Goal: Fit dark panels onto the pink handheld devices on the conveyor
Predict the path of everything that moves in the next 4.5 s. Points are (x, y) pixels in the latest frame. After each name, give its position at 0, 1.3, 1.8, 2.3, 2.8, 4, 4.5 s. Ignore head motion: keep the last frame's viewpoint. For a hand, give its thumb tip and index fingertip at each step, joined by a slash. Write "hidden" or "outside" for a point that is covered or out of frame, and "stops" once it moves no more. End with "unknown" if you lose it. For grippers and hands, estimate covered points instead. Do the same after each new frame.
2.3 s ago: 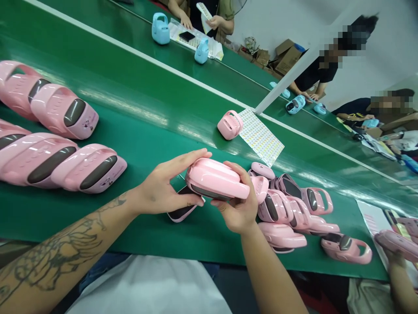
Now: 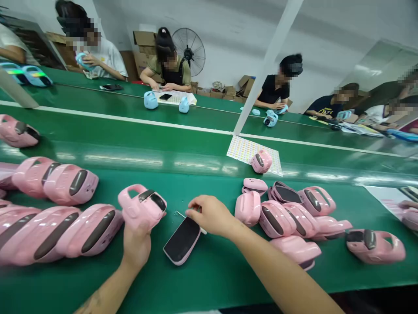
pink handheld device with handle: hidden (176, 168) (175, 174) (172, 180) (169, 182) stops
right hand: (186, 207)/(186, 208) (198, 171)/(197, 173) (192, 189)/(184, 172) (177, 209)/(183, 168) stops

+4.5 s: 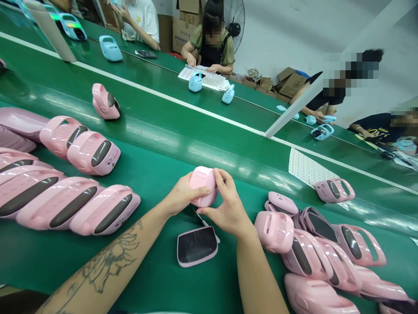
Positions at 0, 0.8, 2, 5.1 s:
pink handheld device with handle: (203, 187) (197, 187) (209, 176) (208, 193)
left hand: (213, 187)/(210, 175) (208, 182)/(200, 169) (201, 182)/(204, 163) (176, 167)/(199, 179)
right hand: (197, 210)/(214, 167) (193, 210)/(206, 172) (207, 192)/(216, 169) (240, 183)/(215, 176)

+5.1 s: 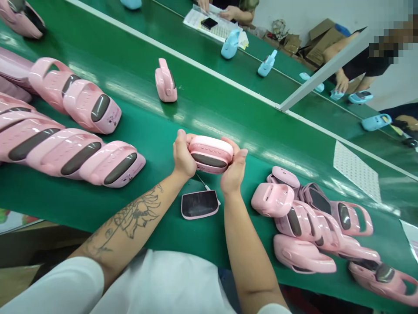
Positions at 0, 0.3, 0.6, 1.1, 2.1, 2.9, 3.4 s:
pink handheld device with handle: hidden hidden (232, 157) hidden (228, 122) (290, 130) (290, 130)
pink handheld device with handle: (165, 82) (165, 82) (165, 82) (165, 82) (165, 82) (184, 90) (181, 125)
left hand: (176, 125)/(201, 143) (180, 127)/(203, 146) (200, 138)/(215, 145) (174, 117)/(198, 125) (205, 140)/(203, 126) (197, 142)/(196, 129) (211, 148)/(188, 112)
right hand: (244, 147)/(218, 142) (241, 158)/(217, 148) (262, 148)/(230, 145) (215, 161)/(223, 135) (228, 140)/(230, 137) (200, 93)/(205, 96) (216, 143)/(220, 143)

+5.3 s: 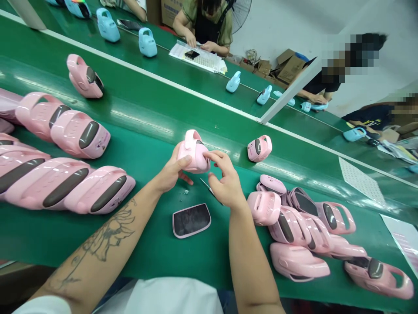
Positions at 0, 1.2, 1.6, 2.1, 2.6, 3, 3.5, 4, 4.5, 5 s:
pink handheld device with handle: (193, 154) (194, 170) (195, 172) (195, 173) (196, 174) (194, 173) (191, 174) (194, 159) (206, 162) (203, 164)
right hand: (210, 173)/(201, 154) (196, 193)/(206, 153) (197, 195)/(206, 153) (192, 198)/(207, 154) (194, 196)/(207, 154) (196, 194)/(208, 156) (196, 191)/(203, 158) (220, 163)/(205, 158) (216, 169)/(216, 154) (212, 172)/(211, 158)

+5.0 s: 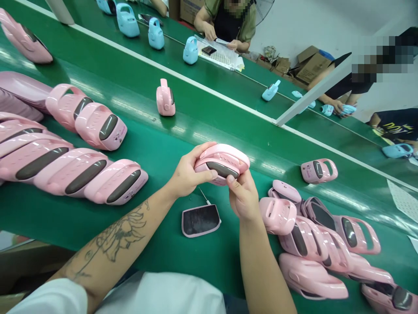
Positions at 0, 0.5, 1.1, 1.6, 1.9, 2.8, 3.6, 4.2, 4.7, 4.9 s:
pink handheld device with handle: (221, 165) (224, 164) (230, 167) (231, 165) (233, 166) (219, 166) (214, 167) (221, 184) (226, 181) (226, 182)
left hand: (219, 174)/(216, 145) (218, 176)/(220, 144) (221, 178)/(222, 146) (224, 179)/(222, 146) (224, 178)/(221, 148) (187, 140)/(209, 153) (185, 142)/(206, 152) (220, 202)/(228, 168) (227, 196)/(226, 176) (228, 196)/(226, 177)
right hand: (228, 174)/(226, 158) (228, 175)/(233, 158) (243, 172)/(245, 158) (223, 177)/(248, 154) (222, 177)/(247, 159) (258, 160)/(225, 155) (247, 165)/(231, 152) (217, 195)/(224, 170) (223, 189)/(228, 165) (223, 191)/(226, 168)

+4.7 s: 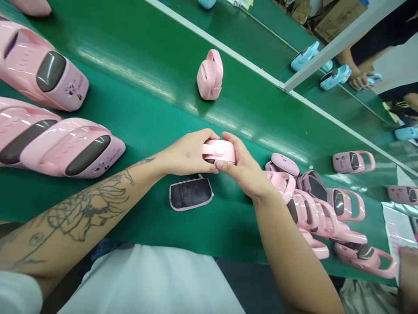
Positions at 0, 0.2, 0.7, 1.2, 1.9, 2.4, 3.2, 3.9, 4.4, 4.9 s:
pink handheld device with handle: (218, 153) (219, 153) (218, 156) (219, 154) (216, 154) (217, 148) (229, 165) (227, 170) (244, 131) (289, 125)
left hand: (219, 169)/(219, 147) (219, 169)/(218, 148) (224, 172)/(219, 151) (222, 171)/(222, 144) (213, 173)/(219, 138) (213, 167)/(213, 112) (201, 160)/(216, 159) unknown
right hand: (214, 162)/(221, 134) (214, 163)/(219, 138) (213, 169)/(212, 143) (217, 169)/(220, 140) (217, 166)/(218, 138) (221, 154)/(230, 134) (213, 209)/(279, 157) (268, 186)/(245, 149) (249, 134)/(268, 128) (295, 114)/(300, 115)

